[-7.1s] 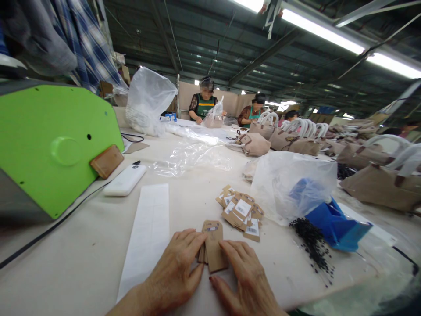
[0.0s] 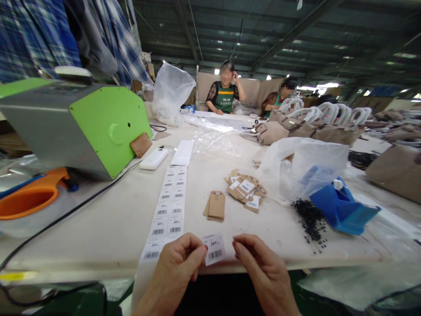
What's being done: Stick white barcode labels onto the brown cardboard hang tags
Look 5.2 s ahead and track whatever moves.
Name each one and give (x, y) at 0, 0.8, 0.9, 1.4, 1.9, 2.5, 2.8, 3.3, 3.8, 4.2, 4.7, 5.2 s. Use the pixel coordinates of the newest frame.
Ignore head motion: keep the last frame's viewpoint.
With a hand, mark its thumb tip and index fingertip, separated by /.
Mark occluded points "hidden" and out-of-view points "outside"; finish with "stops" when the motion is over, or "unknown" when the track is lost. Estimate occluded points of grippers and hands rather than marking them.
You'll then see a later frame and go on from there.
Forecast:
brown cardboard hang tag: (216, 205) (216, 205) (216, 205) (216, 205) (216, 205) (216, 205) (216, 205) (216, 205) (216, 205) (219, 204) (224, 206) (244, 189)
white barcode label: (214, 248) (226, 200) (224, 199) (219, 202) (218, 201) (217, 202) (217, 202) (214, 202) (216, 205) (220, 205) (224, 206) (245, 188)
left hand: (207, 245)/(203, 261) (192, 196)/(194, 199) (190, 187)/(193, 189) (204, 197)/(212, 197) (206, 197)/(214, 199) (207, 198)/(213, 201) (210, 199)/(215, 200) (212, 204)/(215, 205) (210, 210)/(212, 210) (208, 209)/(213, 204) (208, 211)/(216, 202) (208, 210)/(217, 204)
right hand: (234, 248)/(230, 245) (229, 195)/(234, 206) (226, 192)/(231, 203) (221, 194)/(224, 205) (219, 192)/(223, 205) (220, 194)/(223, 205) (220, 199)/(223, 207) (219, 206)/(215, 198) (218, 192)/(219, 194) (214, 186)/(221, 190) (219, 186)/(224, 190) (240, 169)/(244, 176)

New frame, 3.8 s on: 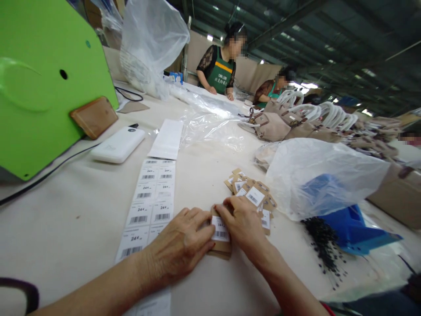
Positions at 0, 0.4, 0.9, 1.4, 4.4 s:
brown cardboard hang tag: (221, 229) (224, 229) (228, 227) (251, 198) (254, 196)
white barcode label: (220, 229) (225, 229) (228, 226) (251, 197) (255, 194)
left hand: (212, 239)/(214, 236) (208, 237)/(216, 229) (209, 240)/(222, 227) (209, 239)/(222, 229) unknown
right hand: (222, 206)/(223, 208) (220, 203)/(228, 207) (228, 202)/(233, 207) (257, 178)/(256, 184) unknown

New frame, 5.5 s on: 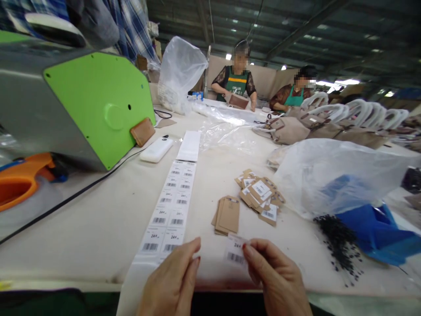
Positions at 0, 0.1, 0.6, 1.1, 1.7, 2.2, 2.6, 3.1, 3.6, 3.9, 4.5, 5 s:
brown cardboard hang tag: (229, 214) (229, 214) (234, 216) (234, 221) (237, 247) stops
stack of brown hang tags: (226, 216) (226, 216) (232, 218) (232, 223) (236, 249) stops
white barcode label: (237, 250) (246, 242) (263, 237) (271, 245) (268, 246) (245, 250) (238, 247) stops
left hand: (200, 257)/(207, 236) (208, 246)/(214, 223) (231, 240)/(237, 195) (223, 242)/(244, 201) (232, 271)/(243, 217) (222, 271)/(232, 256) (224, 270)/(230, 265) (225, 272)/(228, 266) (224, 270)/(229, 265) (226, 267)/(231, 261) (233, 269)/(235, 256) (232, 272)/(235, 257)
right hand: (244, 247)/(241, 256) (255, 237)/(253, 246) (272, 231)/(268, 241) (280, 242)/(273, 249) (276, 243)/(270, 249) (248, 240)/(249, 250) (240, 237)/(242, 249) (238, 237)/(241, 250) (238, 237)/(239, 249) (238, 238)/(239, 250) (243, 245)/(239, 237) (242, 233)/(240, 229)

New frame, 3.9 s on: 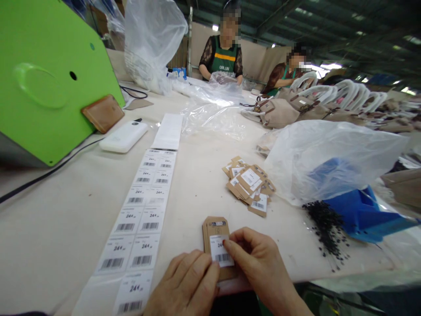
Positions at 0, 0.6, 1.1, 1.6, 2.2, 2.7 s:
brown cardboard hang tag: (220, 248) (220, 248) (220, 248) (220, 248) (227, 251) (235, 241)
white barcode label: (222, 250) (221, 250) (222, 251) (222, 254) (227, 254) (235, 243)
left hand: (210, 278)/(217, 267) (218, 279)/(221, 261) (217, 283)/(221, 262) (220, 290)/(225, 263) (212, 288)/(219, 263) (213, 286)/(219, 262)
right hand: (225, 239)/(226, 251) (230, 248)/(226, 237) (229, 233)/(227, 227) (218, 225)/(225, 227) (228, 222)/(228, 227) (239, 210)/(240, 212)

